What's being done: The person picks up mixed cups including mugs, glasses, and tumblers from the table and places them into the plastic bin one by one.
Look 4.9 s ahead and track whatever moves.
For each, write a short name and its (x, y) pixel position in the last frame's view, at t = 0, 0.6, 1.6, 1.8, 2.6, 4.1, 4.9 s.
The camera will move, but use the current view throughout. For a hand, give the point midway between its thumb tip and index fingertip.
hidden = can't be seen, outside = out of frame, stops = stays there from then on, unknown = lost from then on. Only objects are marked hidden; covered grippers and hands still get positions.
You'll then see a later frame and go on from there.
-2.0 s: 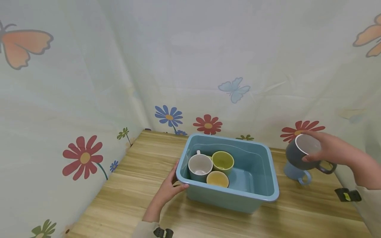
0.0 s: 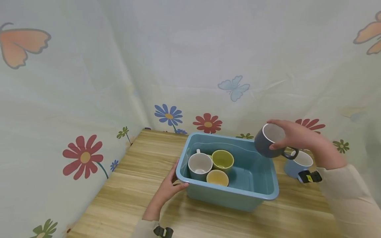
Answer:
dark gray mug: (270, 141) (261, 143) (248, 147) (248, 148) (246, 153) (245, 158) (245, 161)
right hand: (263, 135) (252, 136) (241, 142) (240, 142) (239, 146) (238, 151) (237, 155)

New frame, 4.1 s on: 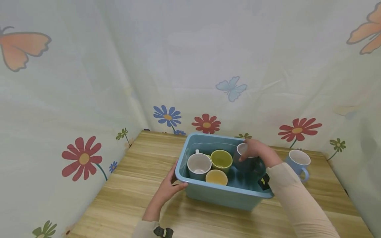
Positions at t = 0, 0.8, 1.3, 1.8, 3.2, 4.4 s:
dark gray mug: (243, 157) (244, 160) (244, 162) (243, 163) (243, 167) (243, 169)
right hand: (237, 151) (236, 154) (236, 155) (236, 157) (237, 159) (237, 160)

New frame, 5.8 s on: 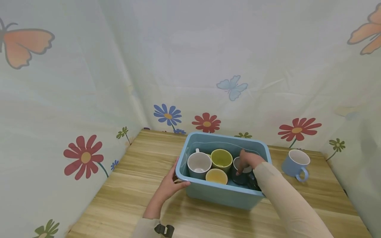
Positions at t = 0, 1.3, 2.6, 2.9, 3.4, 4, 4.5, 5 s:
right hand: (236, 161) (234, 161) (241, 151) (243, 148) (244, 147) (252, 150) (258, 153) (263, 151)

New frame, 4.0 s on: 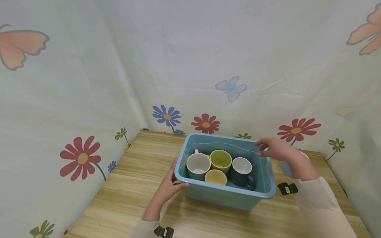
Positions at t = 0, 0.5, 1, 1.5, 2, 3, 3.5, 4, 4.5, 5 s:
light blue mug: (288, 169) (288, 169) (288, 169) (288, 169) (288, 169) (288, 169) (288, 169) (288, 169) (288, 169) (295, 162)
right hand: (252, 150) (257, 153) (262, 152) (269, 156) (279, 159) (293, 160) (293, 158) (293, 153) (291, 151) (286, 153)

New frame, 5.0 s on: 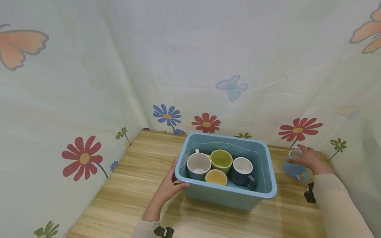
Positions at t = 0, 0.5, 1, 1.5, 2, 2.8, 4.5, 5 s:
light blue mug: (295, 164) (294, 164) (294, 164) (295, 164) (295, 163) (297, 162) (303, 161) (307, 161)
right hand: (287, 152) (288, 153) (288, 155) (288, 155) (288, 155) (290, 154) (296, 151) (298, 150)

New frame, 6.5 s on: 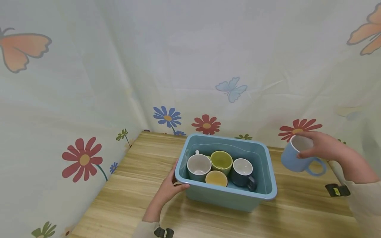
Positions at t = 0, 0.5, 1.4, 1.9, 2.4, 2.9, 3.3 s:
light blue mug: (298, 153) (293, 153) (273, 149) (262, 149) (253, 154) (246, 157) (244, 160)
right hand: (290, 145) (284, 144) (264, 141) (251, 142) (242, 147) (236, 150) (233, 152)

